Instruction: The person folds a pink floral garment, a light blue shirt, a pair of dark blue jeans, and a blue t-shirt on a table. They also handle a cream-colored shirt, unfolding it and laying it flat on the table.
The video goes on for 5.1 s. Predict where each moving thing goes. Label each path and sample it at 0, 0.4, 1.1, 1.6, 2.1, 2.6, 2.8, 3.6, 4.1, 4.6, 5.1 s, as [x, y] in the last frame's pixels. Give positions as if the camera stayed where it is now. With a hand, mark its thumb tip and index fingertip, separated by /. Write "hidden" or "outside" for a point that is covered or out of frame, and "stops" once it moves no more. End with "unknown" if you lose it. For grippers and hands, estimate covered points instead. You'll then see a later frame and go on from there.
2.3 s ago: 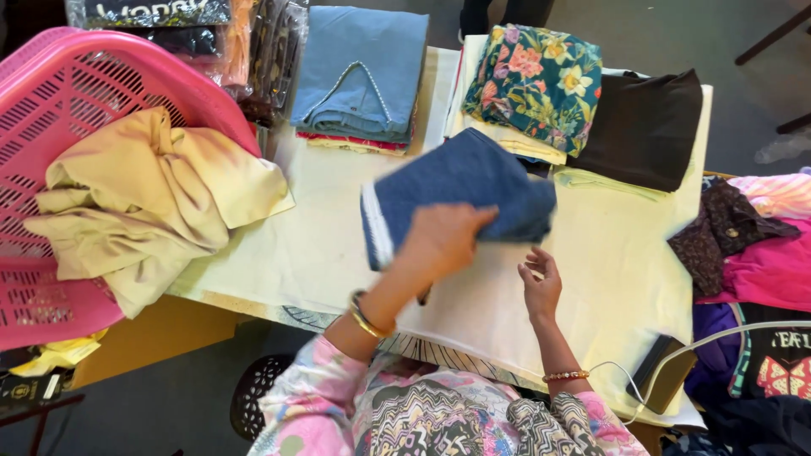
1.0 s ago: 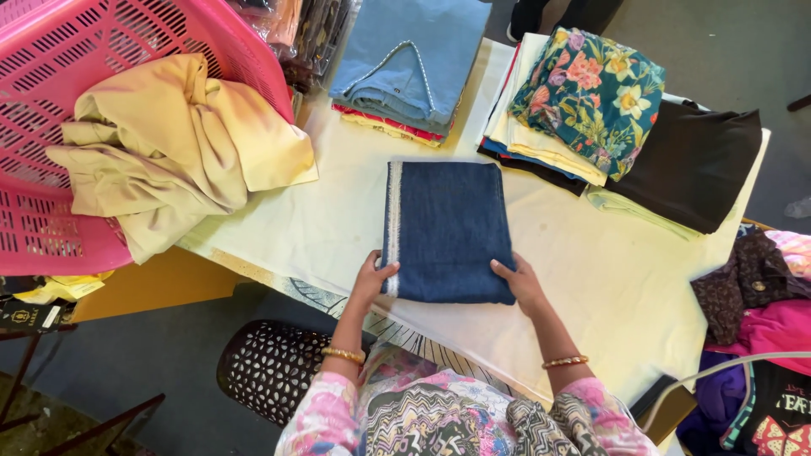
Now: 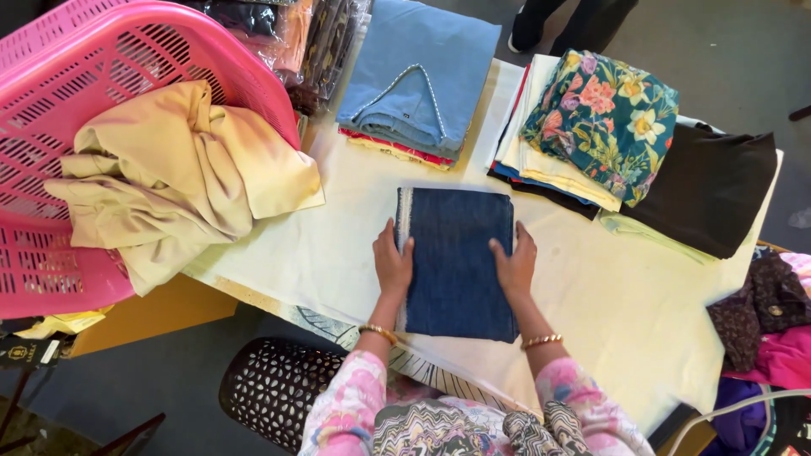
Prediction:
dark blue folded jeans: [456, 262] [458, 267] [455, 260] [449, 259] [440, 254] [453, 284] stops
teal floral folded garment: [603, 123] [603, 123] [603, 123] [603, 123] [603, 123] [603, 123] [603, 123] [616, 129] [651, 126] [547, 28] [423, 62]
left hand: [413, 237]/[390, 218] [419, 213]/[408, 210] [412, 218]/[393, 207] [408, 289]/[401, 290] [412, 285]/[390, 268] [553, 236]/[557, 232] [549, 196]/[556, 197] [584, 141]/[576, 117] [599, 100]/[600, 92] [482, 4]/[485, 9] [372, 91]/[361, 76]
right hand: [492, 242]/[519, 222] [489, 220]/[503, 213] [498, 225]/[512, 220] [488, 293]/[492, 282] [527, 276]/[533, 259] [581, 183]/[596, 154] [585, 169]/[594, 136] [606, 195]/[627, 161] [695, 156]/[730, 134] [622, 44]/[643, 8] [440, 127]/[432, 110]

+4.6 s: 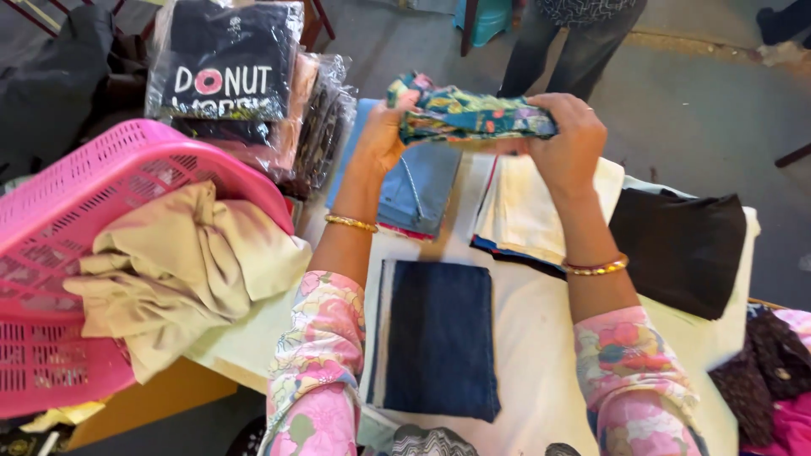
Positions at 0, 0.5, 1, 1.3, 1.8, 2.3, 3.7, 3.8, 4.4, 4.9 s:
teal floral folded garment: [469, 117] [385, 141] [386, 153] stops
off-white folded garment: [532, 209] [532, 209] [532, 209] [532, 209] [532, 209] [556, 194] [442, 286] [422, 305] [412, 335] [438, 342]
left hand: [414, 100]/[419, 102] [344, 167]/[335, 155] [402, 223]/[404, 204] [462, 259]/[463, 240] [481, 221]/[474, 210] [488, 224]/[484, 215] [410, 272]/[419, 246] [388, 318]/[395, 289] [374, 362]/[367, 335] [431, 323]/[425, 299]
right hand: [527, 128]/[533, 103] [402, 197]/[393, 183] [480, 249]/[495, 212] [505, 246]/[509, 223] [502, 247]/[513, 220] [530, 213]/[534, 210] [534, 285]/[523, 257] [495, 320]/[486, 302] [461, 371]/[444, 361] [497, 312]/[504, 300]

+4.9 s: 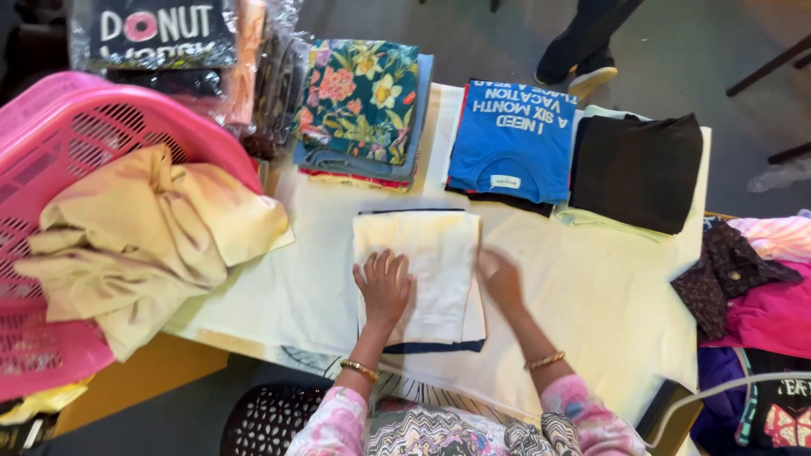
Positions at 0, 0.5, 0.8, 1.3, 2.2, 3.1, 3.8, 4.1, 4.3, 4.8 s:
off-white folded garment: [418, 276] [445, 249] [445, 249] [445, 249] hidden hidden hidden hidden hidden hidden
blue slogan t-shirt bundle: [513, 142] [514, 143] [523, 133] [519, 143] [405, 298] [411, 308] [431, 297] [440, 289] stops
left hand: [412, 278]/[404, 254] [498, 245]/[504, 243] [501, 215]/[516, 212] [456, 173]/[456, 171] [371, 317]/[364, 293] [365, 302]/[348, 298] [372, 317]/[361, 296] [377, 320]/[366, 300] [375, 322]/[365, 302] [367, 328]/[356, 316]
right hand: [476, 261]/[482, 249] [551, 192]/[554, 196] [550, 178]/[552, 182] [554, 177]/[547, 183] [468, 309]/[471, 285] [452, 312]/[463, 292] [456, 320]/[450, 292] [462, 331]/[455, 299] stops

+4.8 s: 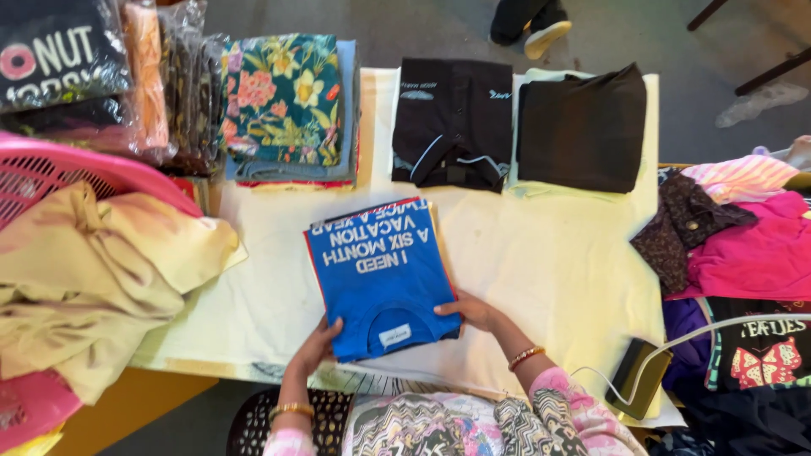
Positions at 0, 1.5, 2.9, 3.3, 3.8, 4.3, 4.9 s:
blue slogan t-shirt bundle: [383, 277] [423, 271] [445, 275] [446, 276] [458, 272] [467, 269] [462, 288]
left hand: [343, 322]/[334, 311] [377, 278]/[372, 261] [395, 299]/[389, 277] [399, 296]/[389, 277] [421, 291]/[405, 257] [421, 281]/[410, 264] [403, 218]/[398, 213]
right hand: [434, 310]/[428, 286] [467, 292]/[465, 276] [485, 312]/[486, 288] [491, 289]/[489, 281] [496, 299]/[494, 275] [518, 276]/[506, 278] [521, 218]/[529, 208]

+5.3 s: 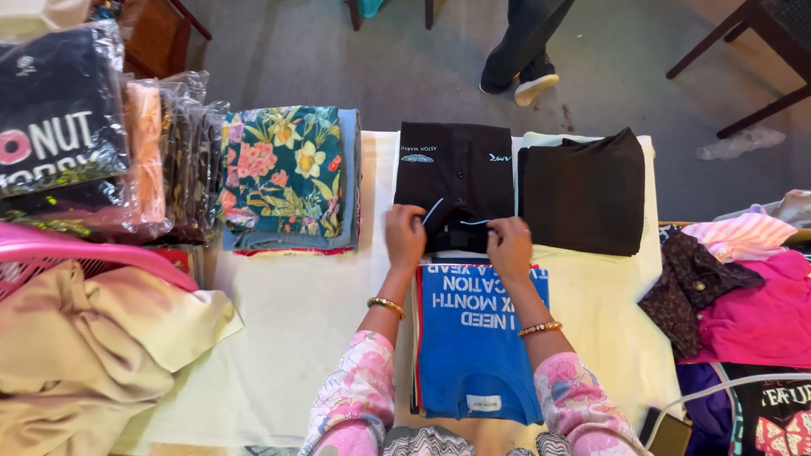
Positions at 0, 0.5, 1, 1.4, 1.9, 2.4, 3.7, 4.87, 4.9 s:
blue slogan t-shirt bundle: [479, 339] [479, 339] [487, 327] [490, 333] [488, 157] [473, 156] [425, 163] stops
cream collared shirt: [70, 367] [70, 367] [70, 367] [70, 367] [70, 367] [70, 367] [70, 367] [327, 361] [323, 362]
left hand: [417, 219]/[418, 212] [457, 233]/[462, 214] [423, 327]/[412, 314] [446, 339]/[432, 312] [432, 170]/[423, 157] [420, 173]/[408, 171] outside [472, 409]/[481, 373] [465, 407]/[473, 373]
right hand: [493, 233]/[491, 225] [471, 236]/[474, 207] [528, 344]/[535, 329] [531, 358]/[529, 339] [527, 189]/[528, 172] [513, 185]/[533, 174] [488, 344]/[490, 314] [499, 339]/[516, 315] [498, 342]/[520, 314]

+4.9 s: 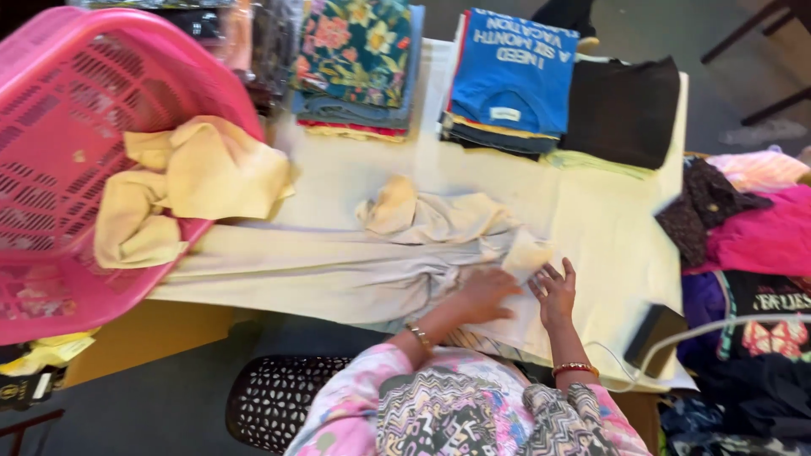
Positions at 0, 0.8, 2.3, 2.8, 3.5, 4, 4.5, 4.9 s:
cream collared shirt: [387, 260] [440, 235] [476, 226] [457, 230] [457, 230] [457, 230] [457, 230] [463, 241]
crumpled cream garment: [200, 181] [200, 181] [200, 181] [200, 181] [200, 181] [200, 181] [296, 240] [206, 238]
pink plastic laundry basket: [95, 165] [95, 165] [85, 210] [2, 186] outside outside stops
left hand: [511, 320]/[522, 292] [441, 219]/[439, 207] outside unknown
right hand: [542, 276]/[564, 257] [622, 246]/[632, 246] [505, 244]/[507, 226] [458, 240]/[456, 225] [455, 238]/[456, 227] [464, 243]/[464, 231] [483, 247]/[482, 233] [562, 264]/[569, 248]

